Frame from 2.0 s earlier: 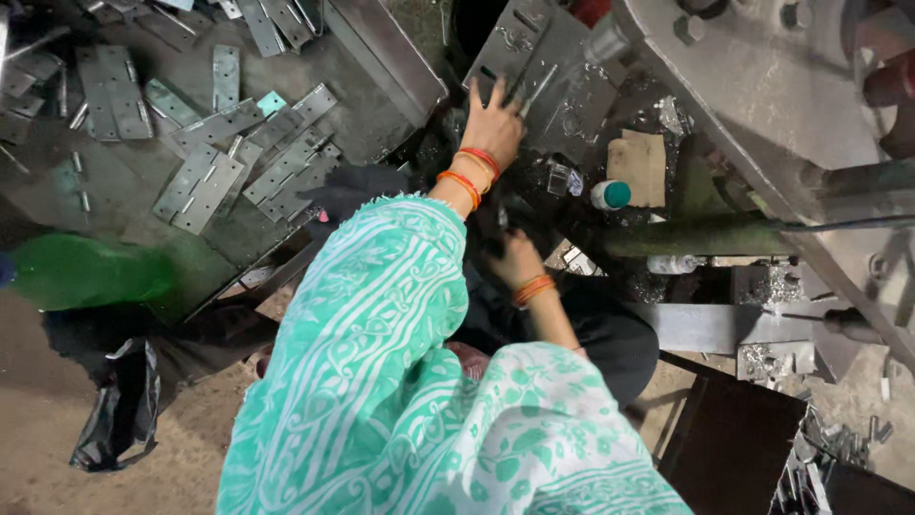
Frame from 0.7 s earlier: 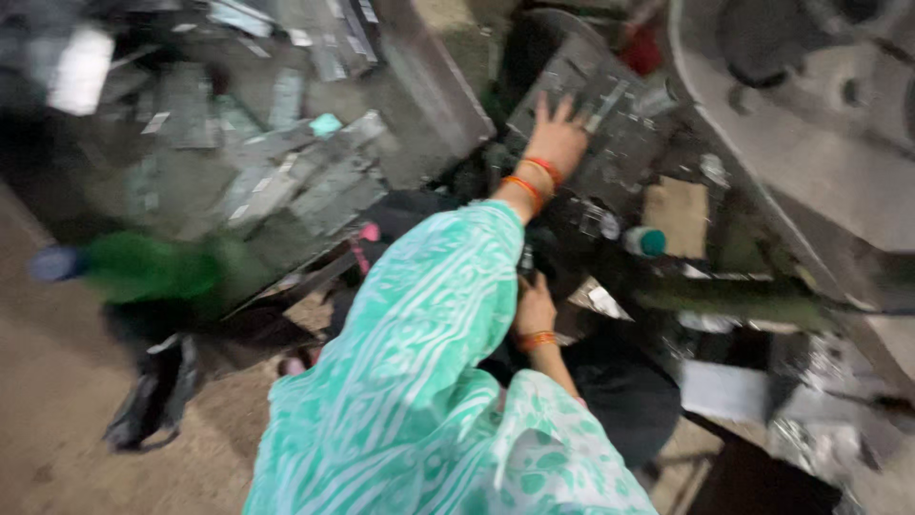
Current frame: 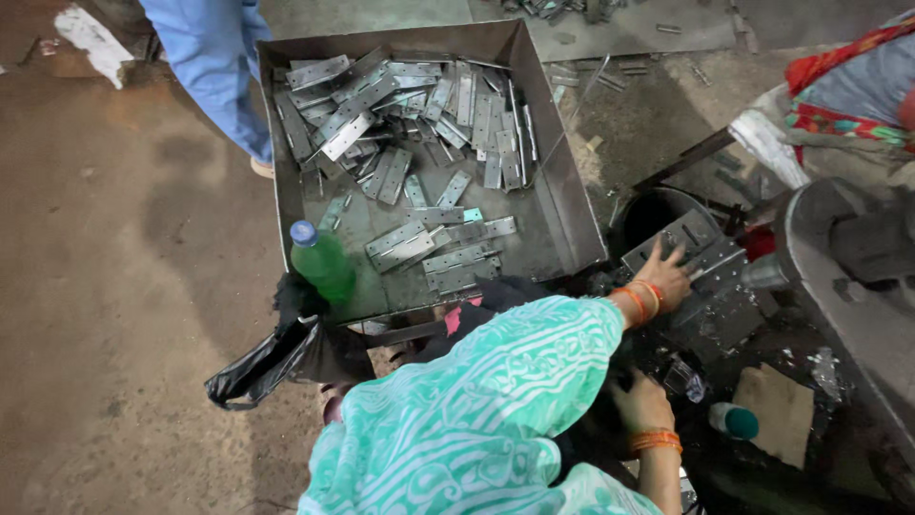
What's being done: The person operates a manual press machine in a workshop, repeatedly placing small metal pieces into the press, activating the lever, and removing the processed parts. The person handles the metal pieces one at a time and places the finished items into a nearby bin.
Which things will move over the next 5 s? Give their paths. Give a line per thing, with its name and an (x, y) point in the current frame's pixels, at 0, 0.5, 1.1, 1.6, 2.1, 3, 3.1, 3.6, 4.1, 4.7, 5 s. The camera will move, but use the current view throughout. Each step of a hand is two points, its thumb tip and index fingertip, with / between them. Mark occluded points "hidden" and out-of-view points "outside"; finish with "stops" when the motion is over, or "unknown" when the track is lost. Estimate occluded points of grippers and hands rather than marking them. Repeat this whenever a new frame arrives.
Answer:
black press lever handle: (623, 369) (624, 363) (626, 355) (627, 360) (624, 358) (624, 383) (622, 386) (617, 393) (618, 395) (602, 404) (615, 396)
steel hinge with pin: hidden hidden hidden (453, 269) (453, 248) (682, 306) (679, 304) (695, 298) stops
left hand: (696, 294)/(703, 275) (697, 286)/(708, 269) (575, 243)/(574, 221) (469, 266)/(469, 237) (463, 260)/(462, 231) (645, 338)/(672, 319) (643, 338)/(669, 322) (654, 328)/(692, 321) (654, 335)/(687, 320) (668, 332)/(678, 306) (684, 320)/(684, 295)
right hand: (608, 383)/(628, 368) (573, 400)/(586, 393) (612, 377)/(628, 363) (612, 378)/(626, 366) (608, 380)/(622, 366) (609, 394)/(626, 381) (606, 394)/(624, 381) (584, 411)/(603, 398) (600, 405)/(622, 392) (571, 418)/(591, 400) (592, 409)/(613, 398)

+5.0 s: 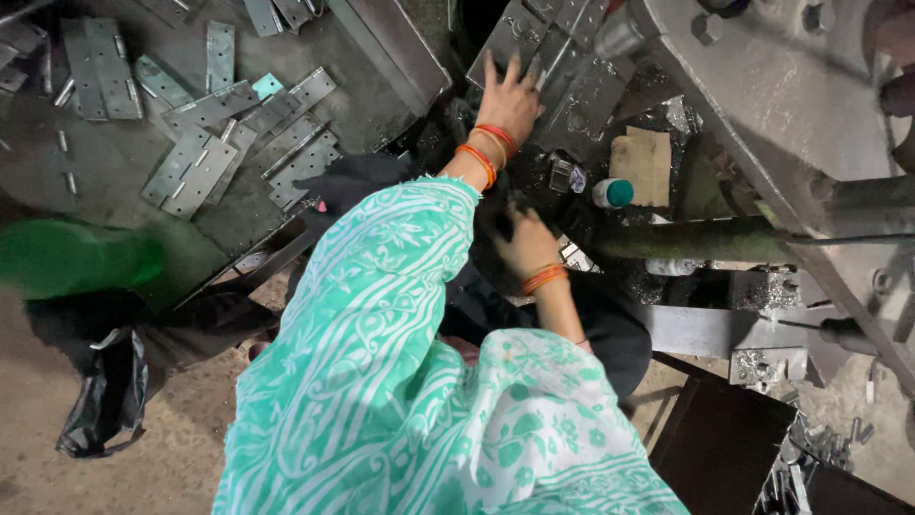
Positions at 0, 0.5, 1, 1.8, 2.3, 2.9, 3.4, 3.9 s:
black press lever handle: (505, 215) (503, 220) (491, 229) (496, 223) (488, 227) (499, 207) (501, 208) (511, 215)
steel hinge with pin: (552, 69) (554, 65) (565, 56) (568, 40) (570, 45) (543, 74) (534, 90) (537, 106)
left hand: (545, 107)/(538, 77) (533, 102)/(534, 89) (546, 99)/(549, 78) (551, 87)/(551, 58) (550, 86)/(552, 61) (526, 124)/(526, 98) (517, 122)/(526, 96) (535, 116)/(537, 99)
right hand: (489, 236)/(504, 216) (483, 244)/(494, 223) (466, 254)/(474, 234) (477, 252)/(491, 218) (464, 252)/(471, 227) (484, 229)/(497, 209) (486, 223)/(496, 205) (565, 173)/(585, 155)

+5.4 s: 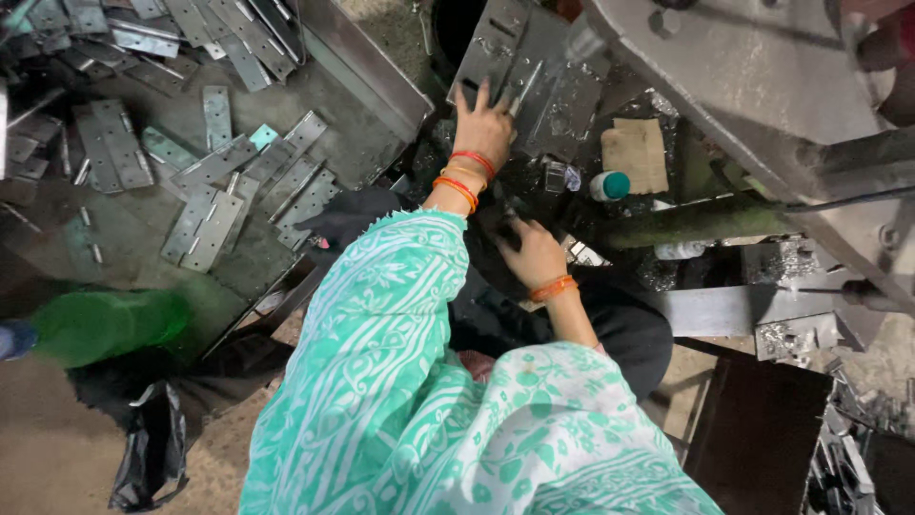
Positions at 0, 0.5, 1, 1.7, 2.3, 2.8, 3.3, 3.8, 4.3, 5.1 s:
black press lever handle: (508, 222) (497, 240) (493, 239) (495, 239) (509, 210) (509, 205) (505, 210) (491, 211) (492, 214) (499, 223)
steel hinge with pin: (525, 89) (529, 76) (541, 64) (546, 51) hidden hidden hidden hidden hidden hidden
steel hinge with pin: (305, 209) (305, 209) (305, 209) (305, 209) (305, 209) (309, 198) (306, 200) (376, 80) (515, 100) (521, 98)
left hand: (514, 132)/(515, 101) (515, 114)/(515, 94) (529, 101)/(534, 73) (539, 97)/(528, 74) (409, 119)/(397, 84) (317, 198)/(308, 179) (326, 206)/(314, 178) (380, 103)/(371, 67) (489, 142)/(496, 114) (497, 125)/(518, 105)
right hand: (498, 244)/(507, 226) (480, 264)/(483, 245) (481, 269)/(487, 243) (479, 265)/(490, 238) (502, 236)/(505, 216) (506, 231)/(509, 212) (502, 233)/(504, 215) (485, 244)/(489, 225) (482, 255)/(487, 228) (484, 256)/(491, 232)

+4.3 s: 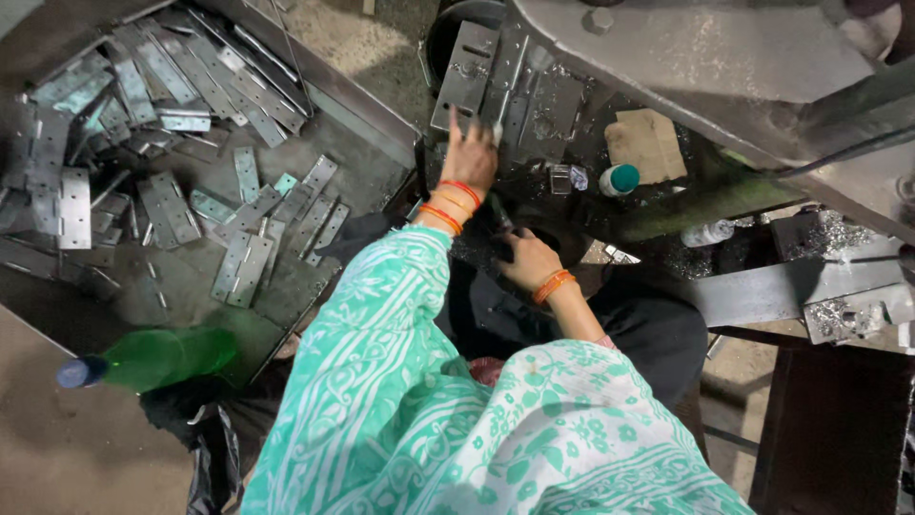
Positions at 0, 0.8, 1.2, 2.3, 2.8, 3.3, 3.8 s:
black press lever handle: (502, 223) (502, 228) (495, 246) (504, 229) (499, 241) (494, 243) (500, 235)
steel hinge with pin: (503, 112) (508, 109) (511, 99) (518, 75) (518, 78) (523, 56) (518, 67)
left hand: (490, 155)/(493, 127) (494, 138)/(512, 115) (502, 155)/(506, 126) (523, 105)/(520, 87) (522, 123)/(515, 100) (525, 99)/(516, 83) (515, 114)/(518, 82)
right hand: (498, 264)/(500, 237) (499, 265)/(504, 240) (490, 276)/(490, 253) (506, 252)/(515, 223) (496, 263)/(500, 242) (490, 271)/(492, 252) (498, 250)/(506, 230)

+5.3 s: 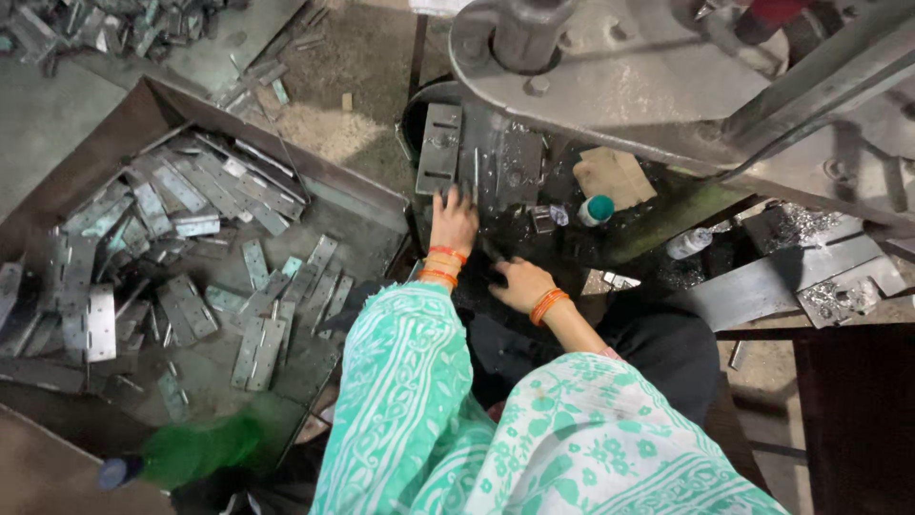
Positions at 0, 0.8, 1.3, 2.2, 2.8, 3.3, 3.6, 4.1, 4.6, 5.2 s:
black press lever handle: (493, 263) (492, 274) (492, 274) (489, 275) (489, 271) (505, 295) (494, 277) (490, 298) (490, 275) (485, 297)
steel hinge with pin: (475, 175) (474, 173) (486, 173) (486, 149) (494, 143) (497, 134) (493, 139) (497, 143) (492, 130) hidden
left hand: (477, 208)/(475, 197) (483, 186)/(472, 166) (492, 221)/(482, 193) (492, 181)/(483, 163) (502, 185)/(497, 176) (504, 172)/(498, 157) (499, 184)/(496, 175) (505, 185)/(492, 171) (503, 165)/(486, 142) (451, 171)/(433, 147)
right hand: (490, 290)/(494, 265) (534, 205)/(538, 187) (502, 264)/(503, 234) (503, 303)/(505, 272) (524, 282)/(528, 259) (523, 310)/(525, 285) (525, 286)/(527, 261) (503, 327)/(504, 300) (519, 297)/(521, 269) (504, 313)/(502, 287)

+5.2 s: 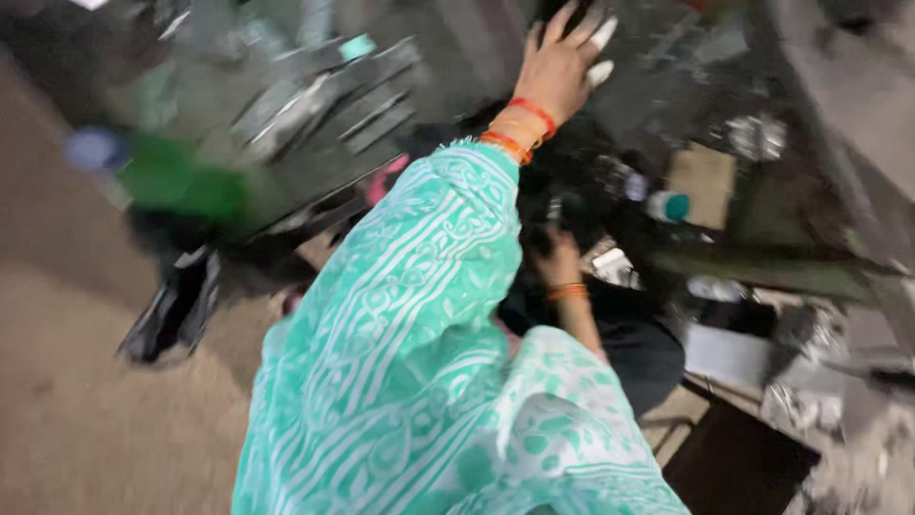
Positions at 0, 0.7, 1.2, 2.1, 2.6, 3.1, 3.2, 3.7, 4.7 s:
black press lever handle: (550, 222) (567, 203) (560, 207) (557, 208) (545, 222) (552, 223) (544, 227) (562, 213) (553, 218)
shiny steel hinge: (282, 114) (296, 115) (376, 48) (640, 79) (637, 82) (645, 72) (640, 79) (646, 73) (651, 64)
left hand: (603, 68)/(606, 26) (295, 116)/(269, 83) (385, 60)/(366, 18) (596, 130)/(628, 105) (606, 131)/(619, 90) (625, 106)/(631, 73) (622, 108)/(635, 74) (621, 99)/(623, 89) (638, 92)/(634, 71)
right hand: (526, 241)/(540, 216) (554, 227)/(559, 210) (544, 234)/(549, 215) (533, 240)/(547, 221) (521, 245)/(534, 225) (528, 248)/(539, 225) (522, 248)/(532, 227) (544, 235)/(562, 212) (529, 242)/(546, 221)

